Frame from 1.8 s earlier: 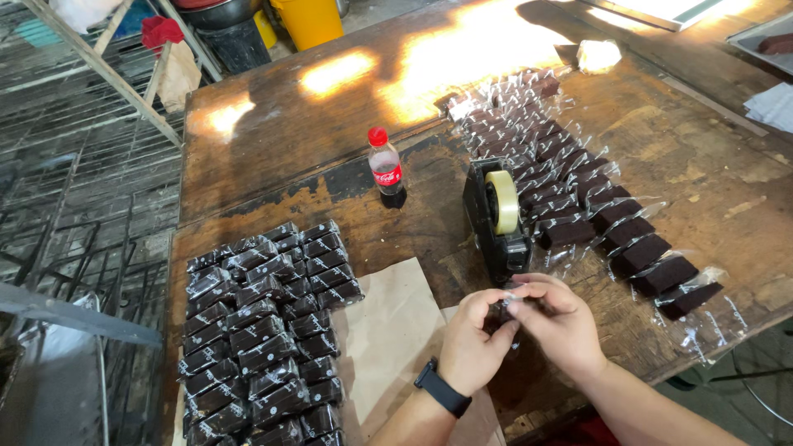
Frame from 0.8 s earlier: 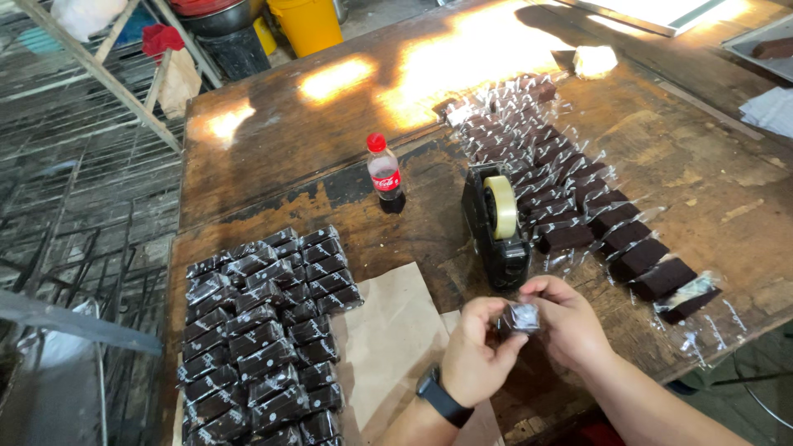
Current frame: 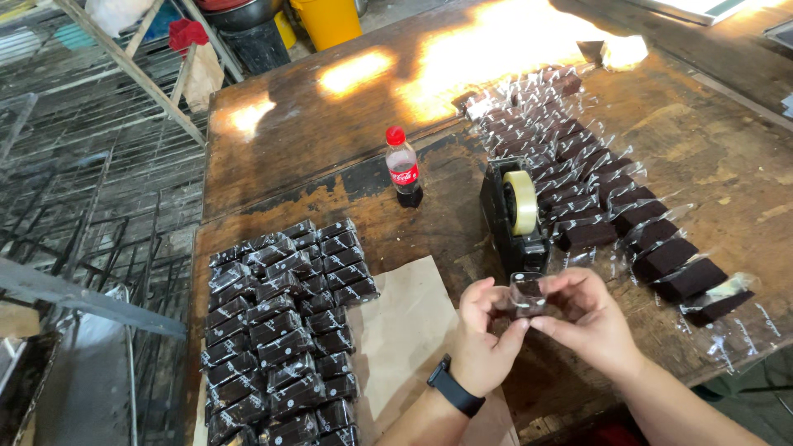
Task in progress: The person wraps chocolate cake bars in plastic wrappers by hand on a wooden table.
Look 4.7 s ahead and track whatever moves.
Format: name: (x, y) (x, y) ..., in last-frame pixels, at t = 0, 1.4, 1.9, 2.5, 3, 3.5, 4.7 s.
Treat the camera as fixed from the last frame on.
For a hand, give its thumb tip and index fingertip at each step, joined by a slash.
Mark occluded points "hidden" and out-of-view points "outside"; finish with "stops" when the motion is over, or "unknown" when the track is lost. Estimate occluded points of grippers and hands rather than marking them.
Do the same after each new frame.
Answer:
chocolate cake bar in plastic wrapper: (527, 296) (528, 324) (534, 326) (500, 296) (511, 307) (513, 310) (541, 325)
black tape dispenser: (514, 221) (514, 221) (485, 205) stops
left hand: (527, 326)/(495, 279) (529, 339)/(528, 315) (537, 342)/(539, 326) (508, 308)/(496, 288) (517, 317)/(507, 291) (520, 318)/(510, 294) (532, 338)/(531, 320)
right hand: (541, 324)/(555, 282) (548, 321)/(534, 315) (498, 235)/(517, 203) (531, 244)/(527, 254) (534, 295)/(523, 290) (532, 293)/(521, 285) (542, 292)/(541, 283)

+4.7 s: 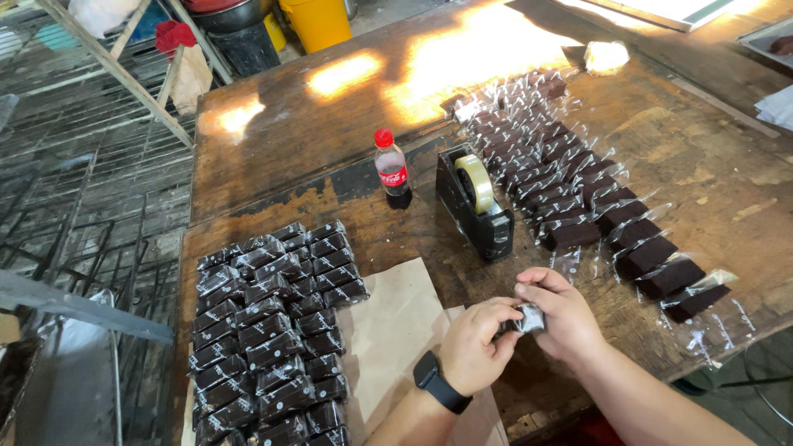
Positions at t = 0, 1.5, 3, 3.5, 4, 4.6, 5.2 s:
chocolate cake bar in plastic wrapper: (527, 318) hidden (314, 289) stops
chocolate cake bar with plastic wrapper: (572, 234) (572, 234) (566, 357) (562, 354) (577, 345) (575, 346) (572, 352)
left hand: (519, 332)/(517, 315) (394, 289)/(398, 255) (553, 426)/(554, 412) (550, 421)/(547, 412) (551, 341)/(546, 339) (562, 362)/(565, 343) (555, 376)/(565, 342)
right hand: (529, 288)/(528, 279) (598, 275)/(595, 236) (570, 378)/(572, 338) (567, 371)/(568, 339) (579, 367)/(576, 322) (565, 342)/(565, 332) (586, 312)/(581, 294)

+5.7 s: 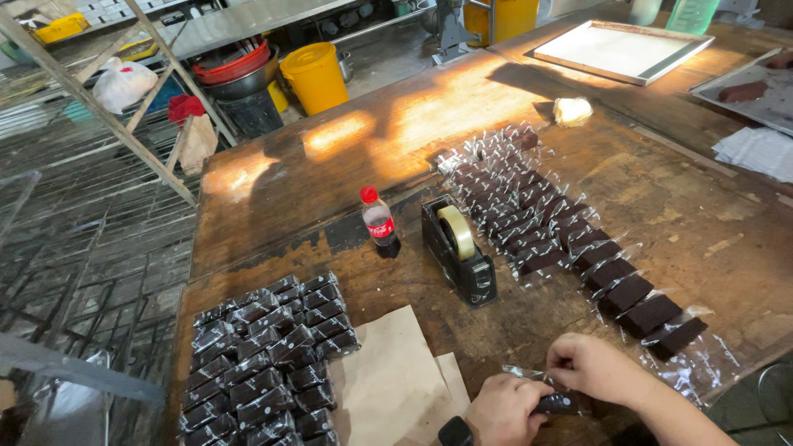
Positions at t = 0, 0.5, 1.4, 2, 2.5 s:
chocolate cake bar with plastic wrapper: (551, 403) (543, 404) (543, 404) (550, 403) (473, 341)
left hand: (540, 422)/(548, 391) (541, 422)/(546, 392) (541, 412)/(535, 388) (539, 420)/(532, 398) (481, 357)/(463, 339)
right hand: (554, 376)/(553, 366) (554, 388)/(550, 381) (563, 427)/(554, 404) (565, 426)/(563, 406) (490, 369)/(496, 360)

